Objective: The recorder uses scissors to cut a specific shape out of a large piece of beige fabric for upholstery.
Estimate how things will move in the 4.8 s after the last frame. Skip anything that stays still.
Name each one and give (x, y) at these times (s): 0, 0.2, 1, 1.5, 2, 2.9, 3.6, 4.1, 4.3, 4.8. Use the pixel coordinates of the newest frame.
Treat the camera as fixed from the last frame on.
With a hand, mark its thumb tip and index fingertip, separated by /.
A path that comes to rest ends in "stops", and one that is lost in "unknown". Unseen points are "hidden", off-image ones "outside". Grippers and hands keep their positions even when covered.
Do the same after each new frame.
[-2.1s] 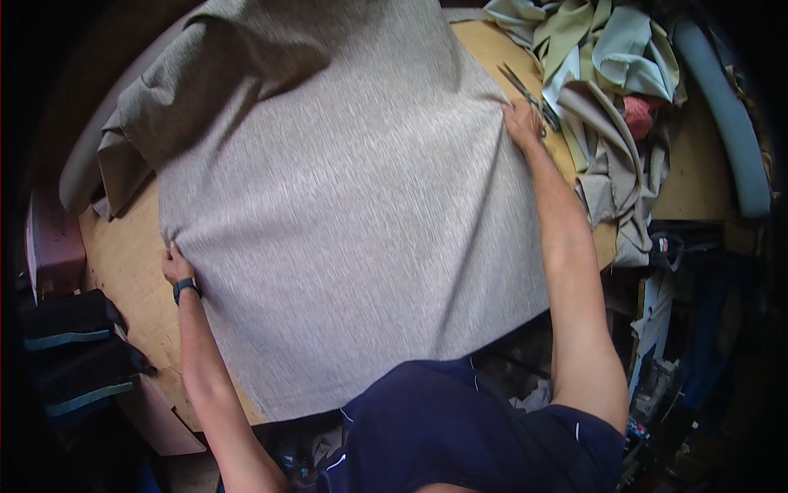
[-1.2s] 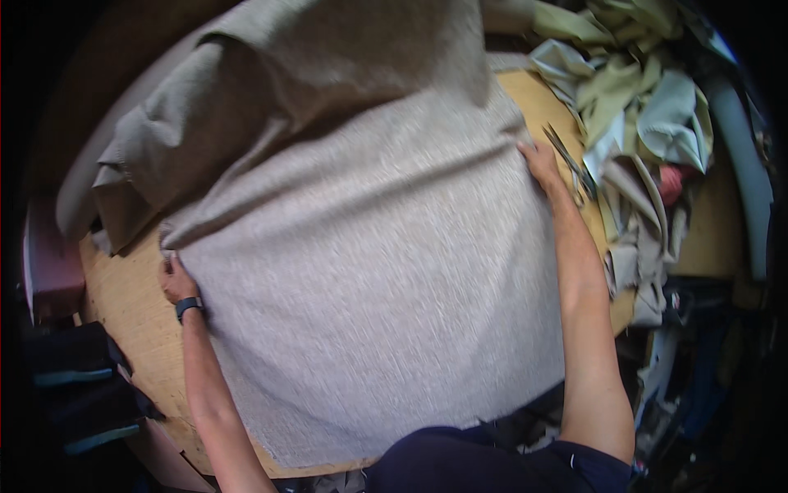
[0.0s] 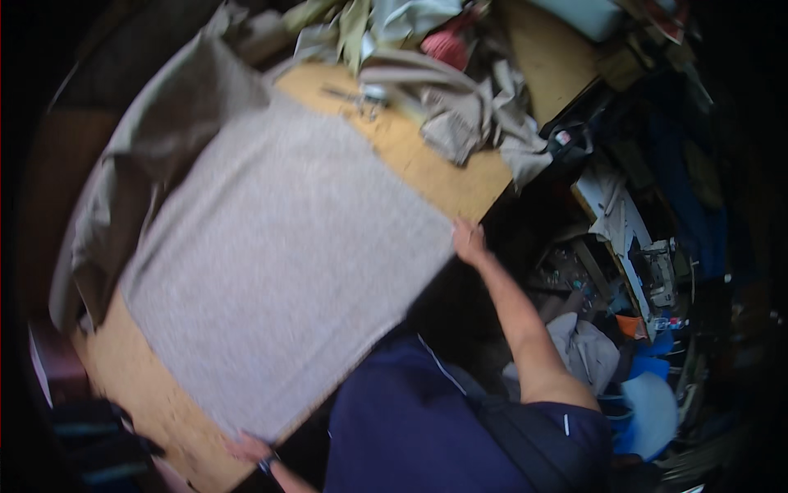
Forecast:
large beige fabric sheet: (265, 234) (257, 212) (194, 204) stops
beige fabric template piece: (437, 105) (437, 105) (431, 108) (319, 276) (315, 294) (135, 242) (243, 294) (246, 309) (246, 314) (249, 306)
left hand: (235, 430)/(221, 434) (264, 389)/(240, 387) (297, 316)/(280, 307) (238, 396)/(251, 378) (249, 389)/(253, 383) (84, 444)/(77, 416) (227, 410)/(232, 413) (238, 420)/(242, 427) (244, 425)/(247, 433) (237, 419)/(238, 427)
right hand: (453, 232)/(457, 225) (452, 210)/(455, 211) (371, 128)/(374, 132) (369, 322)/(371, 320) (411, 303)/(411, 300) (318, 79)/(311, 56) (356, 273)/(362, 269) (373, 265)/(379, 262) (378, 268)/(386, 265) (379, 258)/(386, 257)

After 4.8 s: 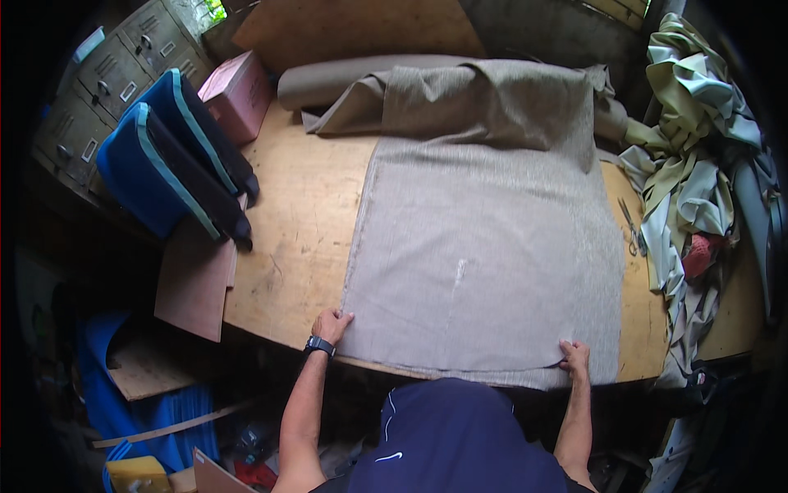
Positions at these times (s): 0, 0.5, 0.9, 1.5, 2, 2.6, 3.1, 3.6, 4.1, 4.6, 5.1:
beige fabric template piece: (463, 271) (464, 281) (459, 279) (459, 283) (465, 287) (464, 281) (461, 277) (462, 284) (461, 274) stops
left hand: (352, 314)/(340, 319) (379, 201)/(369, 205) (368, 185)/(363, 190) (372, 192)/(364, 201) (368, 211)/(361, 217) (368, 213)/(361, 220) (362, 201)/(356, 208) (361, 235)/(352, 241) (349, 308)/(340, 310) (368, 316)/(361, 305) (422, 321)/(417, 297)
right hand: (562, 340)/(564, 344) (574, 267)/(575, 271) (564, 232)/(566, 236) (566, 230)/(569, 236) (569, 231)/(572, 236) (571, 235)/(571, 240) (566, 231)/(568, 241) (566, 247)/(574, 256) (570, 318)/(570, 319) (555, 318)/(567, 309) (485, 315)/(499, 295)

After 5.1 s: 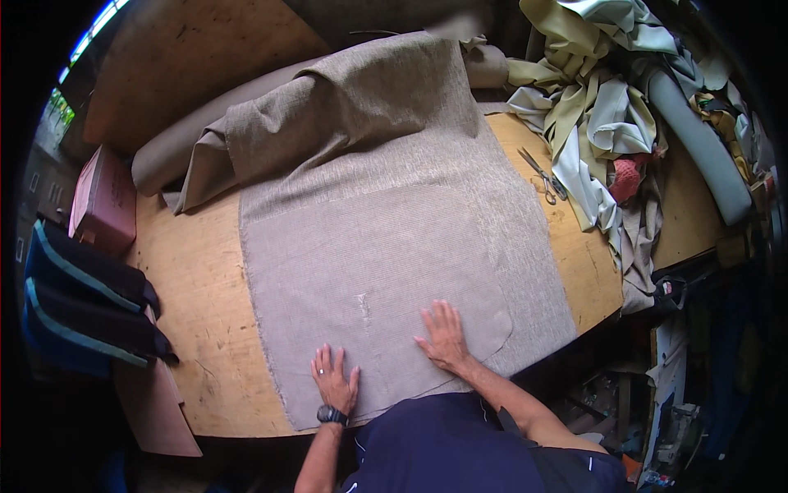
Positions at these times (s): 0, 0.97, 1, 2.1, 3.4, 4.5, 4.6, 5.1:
large beige fabric sheet: (376, 173) (376, 173) (376, 173) (376, 173) (376, 173) (376, 173) (376, 173) (493, 248)
metal scissors: (544, 179) (544, 179) (544, 179) (543, 176) (501, 420) (541, 415) stops
left hand: (356, 368)/(340, 348) (321, 289)/(302, 269) (330, 298)/(312, 277) (442, 354)/(428, 328) (291, 407)/(280, 391) (477, 407)/(469, 399) (480, 394)/(468, 390) (527, 401)/(523, 405)
right hand: (414, 338)/(421, 311) (470, 336)/(488, 314) (474, 340)/(492, 319) (547, 201)/(548, 191) (491, 435)/(484, 439) (528, 437)/(536, 438) (529, 438)/(537, 439) (535, 443)/(539, 443)

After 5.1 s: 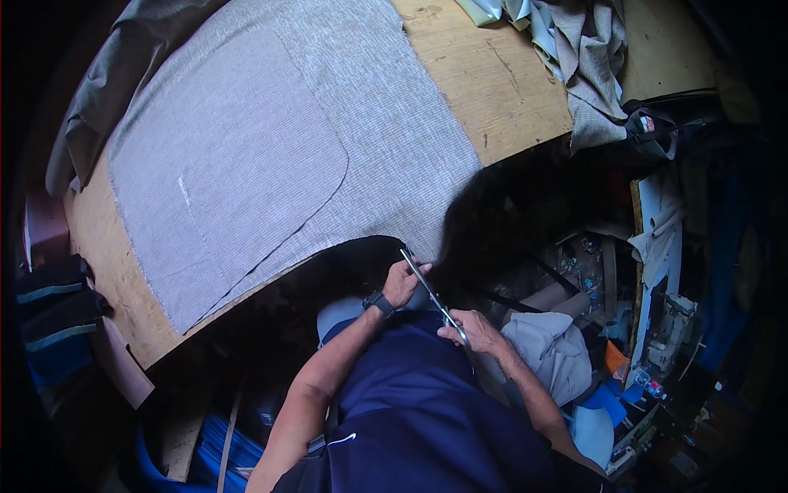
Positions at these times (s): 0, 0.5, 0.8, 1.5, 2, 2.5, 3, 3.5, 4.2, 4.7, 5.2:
large beige fabric sheet: (320, 68) (320, 58) (317, 50) (315, 62) (313, 61) (315, 45) (310, 41) stops
metal scissors: (433, 297) (429, 275) (427, 272) (428, 273) (423, 270) (410, 250) (396, 225) (382, 201) (370, 182) (360, 168) (352, 151)
left hand: (430, 267)/(427, 273) (426, 273)/(429, 271) (425, 273)/(429, 270) (423, 274)/(427, 272) (423, 273)/(426, 273) (420, 271)/(423, 270) (403, 279)/(402, 274) (306, 188)/(294, 165) (319, 193)/(301, 167) stops
right hand: (438, 332)/(453, 330) (431, 307)/(446, 301) (430, 306)/(444, 305) (429, 308)/(440, 303) (422, 300)/(434, 299) (411, 280)/(420, 283) (391, 252)/(410, 263) (375, 231)/(399, 236) (363, 212)/(391, 226) (354, 195)/(379, 210) (344, 174)/(372, 191)

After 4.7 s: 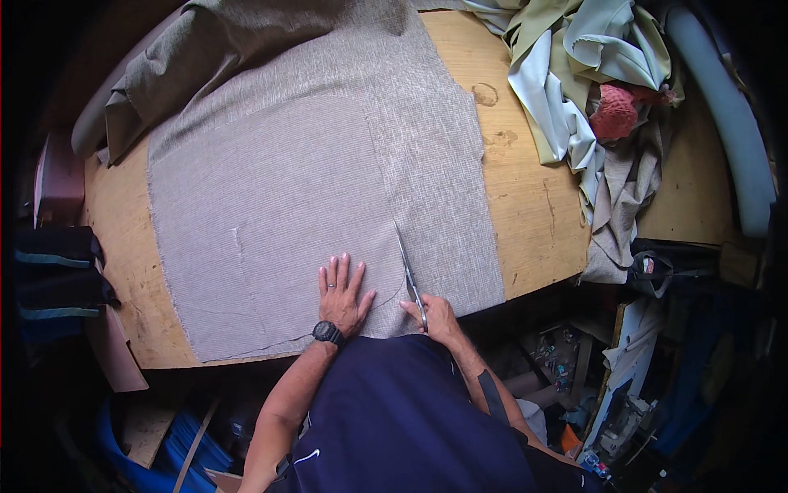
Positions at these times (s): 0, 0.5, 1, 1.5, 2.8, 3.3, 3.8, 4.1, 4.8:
metal scissors: (410, 279) (408, 263) (402, 235) (398, 219) (402, 221) (397, 213) (392, 192) (387, 175) (384, 160)
left hand: (372, 293)/(361, 264) (372, 294)/(362, 265) (373, 295)/(362, 267) (375, 295)/(363, 268) (301, 128)/(283, 110) unknown
right hand: (402, 304)/(417, 317) (399, 286)/(416, 301) (393, 258)/(410, 275) (390, 242)/(406, 258) (392, 244)/(408, 258) (387, 236)/(409, 253) (381, 214)/(400, 231) (375, 197)/(396, 215) (375, 180)/(393, 198)

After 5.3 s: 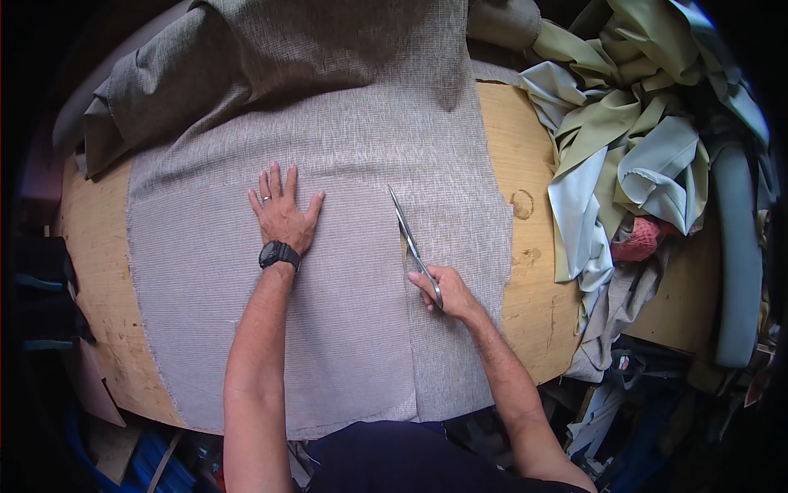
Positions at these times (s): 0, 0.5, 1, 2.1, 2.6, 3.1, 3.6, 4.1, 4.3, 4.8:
metal scissors: (415, 250) (427, 241) (423, 222) (406, 197) (398, 188) (388, 180) (377, 175) (366, 176) (346, 174) (332, 172)
right hand: (409, 275)/(426, 293) (432, 268)/(454, 279) (434, 248)/(459, 255) (425, 226)/(452, 214) (416, 218)/(446, 198) (404, 210)/(429, 187) (396, 204)/(422, 177) (380, 200)/(410, 178) (361, 203)/(395, 177) (345, 202)/(378, 173)

